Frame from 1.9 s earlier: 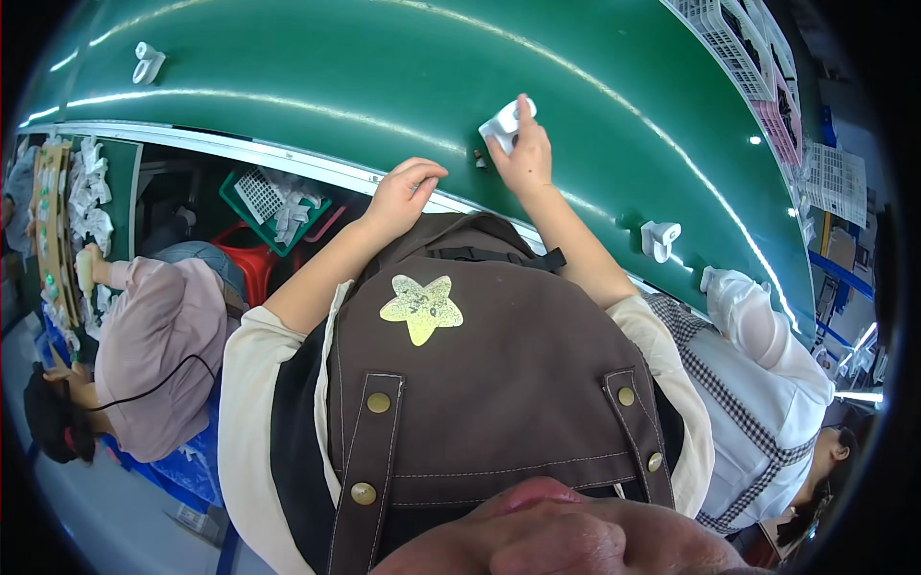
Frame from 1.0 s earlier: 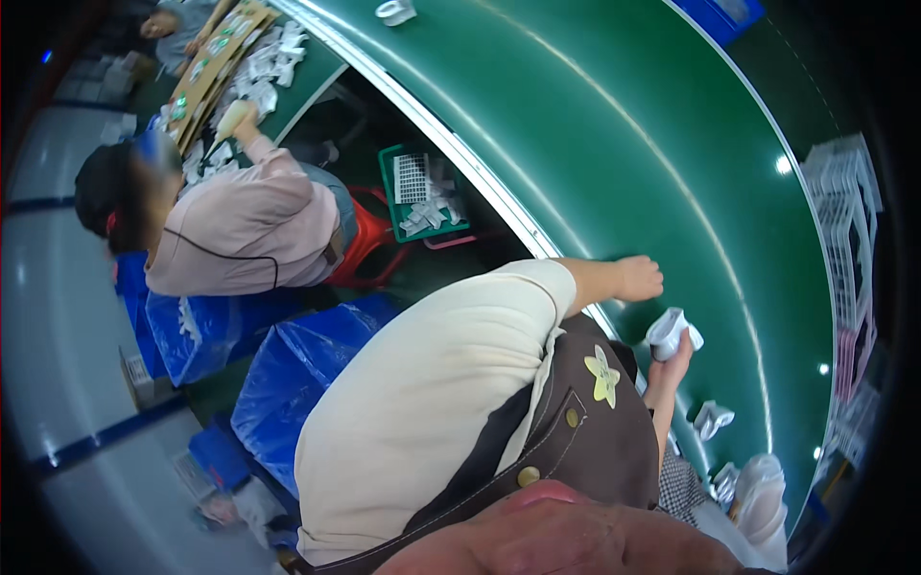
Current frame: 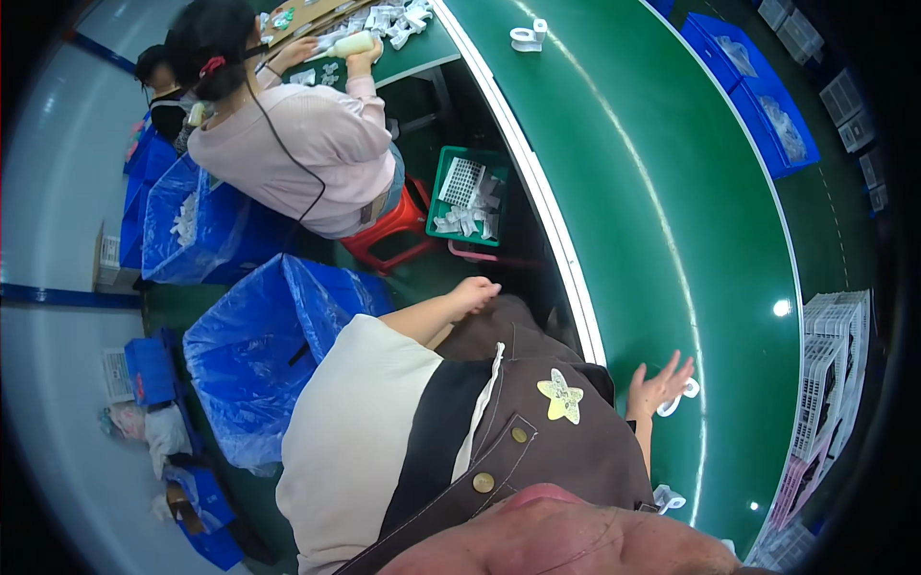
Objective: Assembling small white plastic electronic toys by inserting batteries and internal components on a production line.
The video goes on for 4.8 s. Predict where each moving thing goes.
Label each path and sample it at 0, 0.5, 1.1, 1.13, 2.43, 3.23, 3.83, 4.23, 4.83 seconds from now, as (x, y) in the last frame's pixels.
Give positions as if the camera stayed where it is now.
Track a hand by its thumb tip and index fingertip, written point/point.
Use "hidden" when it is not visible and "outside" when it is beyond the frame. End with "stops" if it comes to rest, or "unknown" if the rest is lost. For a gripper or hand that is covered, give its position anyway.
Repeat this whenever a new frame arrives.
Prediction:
left hand: (499, 287)/(493, 294) (456, 331)/(448, 329) unknown
right hand: (647, 366)/(680, 349) (602, 362)/(623, 336) (588, 330)/(603, 304) (587, 330)/(602, 304) (576, 316)/(595, 287) (550, 335)/(559, 324) (541, 341)/(550, 336) (552, 334)/(562, 327) (559, 351)/(576, 350)

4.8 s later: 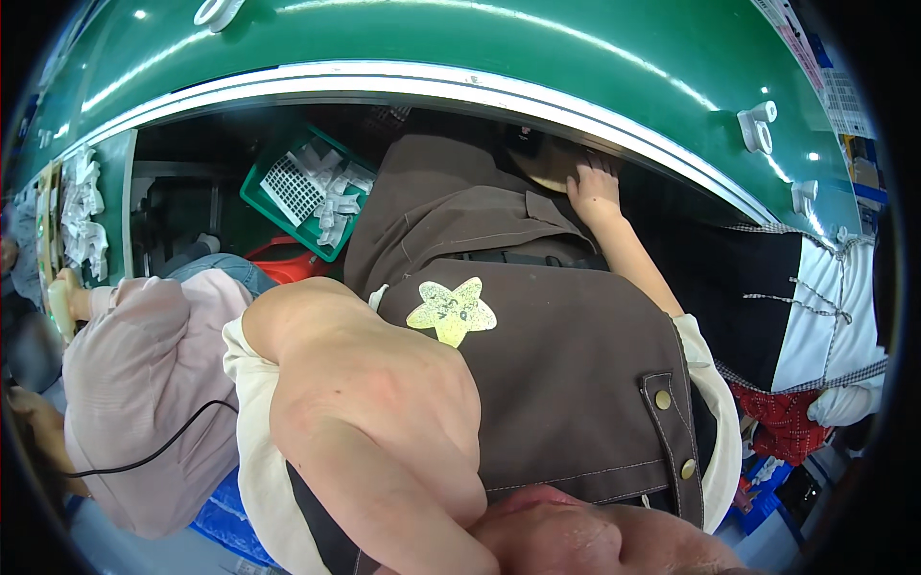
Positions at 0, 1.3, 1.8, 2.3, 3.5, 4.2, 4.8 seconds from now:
white toy toilet: (217, 13) (217, 13) outside outside (498, 59) (497, 61) (489, 63)
black and gold battery: hidden hidden hidden hidden (407, 39) (462, 68) (472, 62)
left hand: outside (317, 286)/(383, 291) (268, 8)/(228, 11) (391, 2)/outside (418, 42)/(429, 24) (462, 74)/(454, 63) (473, 91)/(465, 58)
right hand: (571, 183)/(580, 162) (525, 168)/(518, 144) (529, 166)/(524, 142) (509, 1)/outside (532, 39)/(495, 29) (524, 50)/(496, 32) (518, 54)/(484, 39)

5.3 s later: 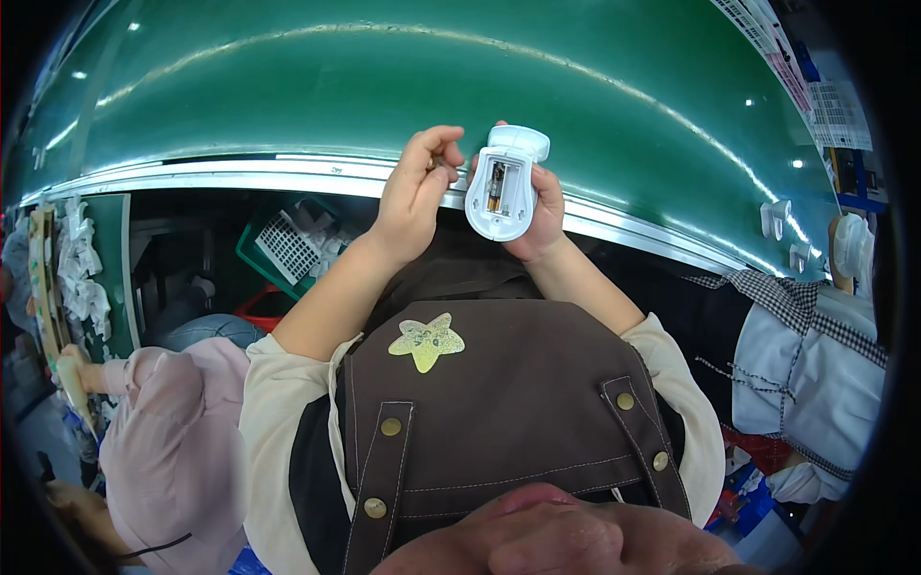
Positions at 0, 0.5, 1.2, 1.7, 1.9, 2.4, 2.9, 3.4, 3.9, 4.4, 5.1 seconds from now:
white toy toilet: (505, 183) (500, 198) (506, 188) (503, 183) (501, 185) (524, 174) (798, 330) (785, 329) (508, 83) (561, 79) (619, 156)
black and gold battery: (495, 187) (488, 219) (498, 199) (487, 173) hidden hidden hidden hidden hidden (528, 113) (535, 110)
black and gold battery: (436, 162) (440, 160) (446, 157) (498, 199) hidden hidden hidden hidden hidden (522, 121) hidden
left hand: (455, 181)/(462, 133) (493, 187)/(493, 177) (456, 171)/(442, 126) (473, 204)/(486, 195) (473, 201)/(490, 188) (505, 251)/(519, 185) (466, 160)/(465, 128) (471, 160)/(474, 142) (444, 157)/(454, 144) (459, 159)/(469, 142) (542, 136)/(548, 125)
right hand: (538, 163)/(498, 131) (529, 180)/(487, 136) (538, 170)/(499, 131) (527, 164)/(492, 138) (522, 164)/(486, 147) (568, 157)/(518, 136) (803, 313)/(800, 336) (807, 307)/(799, 249) (507, 107)/(515, 35) (566, 70)/(600, 29) (643, 144)/(609, 121)

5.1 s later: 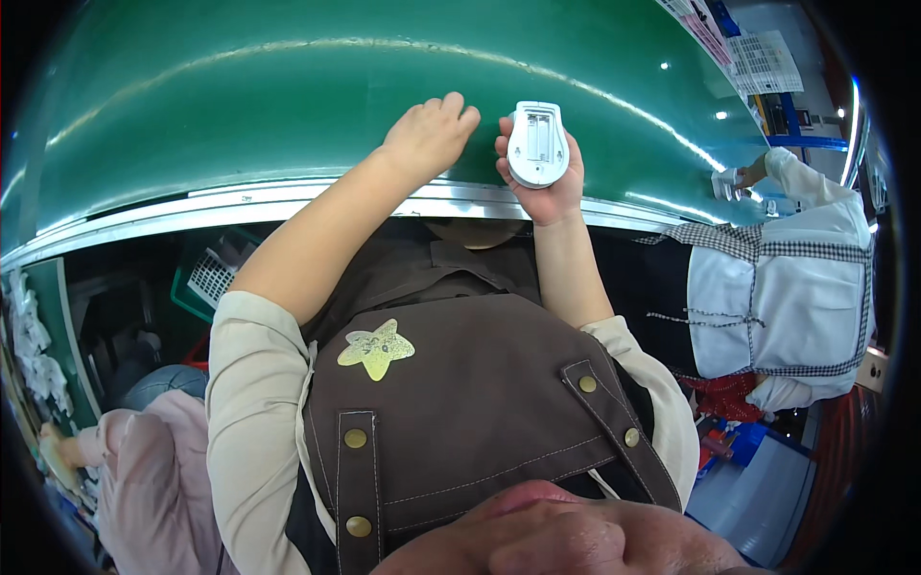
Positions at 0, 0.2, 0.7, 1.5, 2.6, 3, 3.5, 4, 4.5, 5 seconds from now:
white toy toilet: (537, 144) (528, 142) (485, 167) (481, 189) (515, 153) stops
black and gold battery: (445, 111) (447, 110) (405, 161) hidden (309, 153) hidden hidden hidden hidden hidden
left hand: (456, 135)/(461, 123) (448, 113)/(462, 94) (435, 158)/(440, 139) (477, 248)/(478, 203) (344, 140)/(335, 125) (347, 136)/(339, 127) (345, 127)/(338, 121) (364, 132)/(356, 130) (347, 128)/(345, 104) (342, 136)/(349, 117)
right hand: (561, 128)/(523, 110) (556, 134)/(523, 112) (481, 196)/(523, 107) (503, 179)/(472, 140) (524, 141)/(572, 101) (583, 136)/(607, 117) (586, 123)/(598, 103) (591, 124)/(600, 104) (583, 130)/(609, 110) (573, 142)/(613, 121)

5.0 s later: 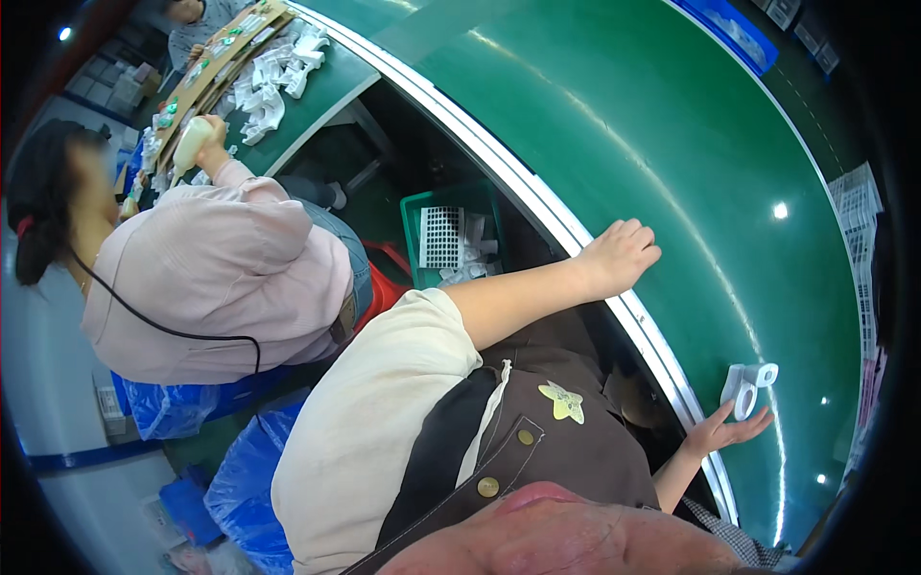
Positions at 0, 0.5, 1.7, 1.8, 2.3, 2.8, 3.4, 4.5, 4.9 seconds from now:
white toy toilet: (745, 388) (761, 412) (770, 541) stops
black and gold battery: hidden (643, 259) (647, 270) (649, 270) (653, 271) (651, 271) (648, 272) (649, 279) (651, 285)
right hand: (736, 399)/(768, 406) (727, 388)/(764, 392) (682, 355)/(713, 339) (690, 361)/(720, 343) outside outside unknown

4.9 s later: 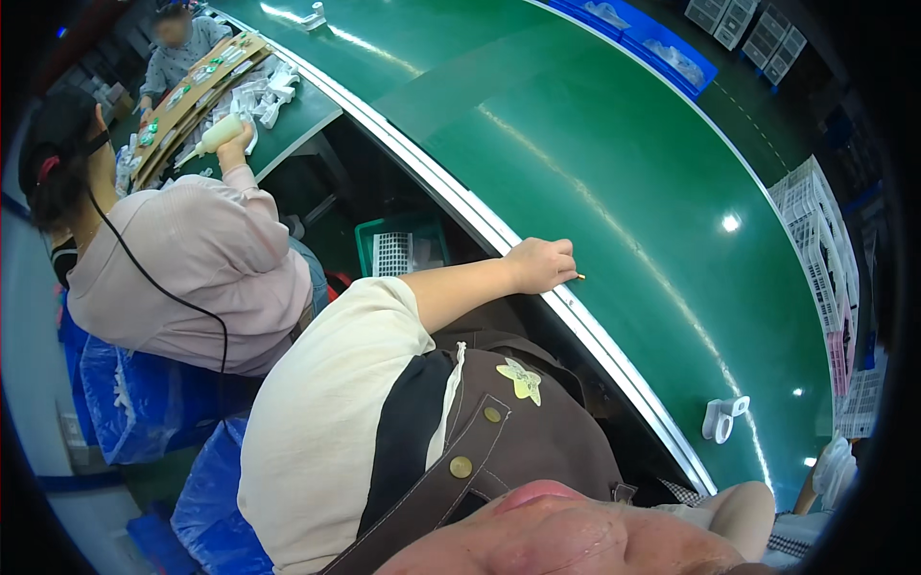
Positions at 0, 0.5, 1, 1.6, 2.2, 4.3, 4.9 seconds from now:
black and gold battery: (578, 277) (569, 270) (563, 263) (556, 262) (575, 265) hidden (580, 262)
left hand: (572, 276)/(567, 273) (558, 265)/(557, 263) (558, 260)/(558, 259) (551, 259)/(553, 257) (568, 262)/(568, 260) unknown

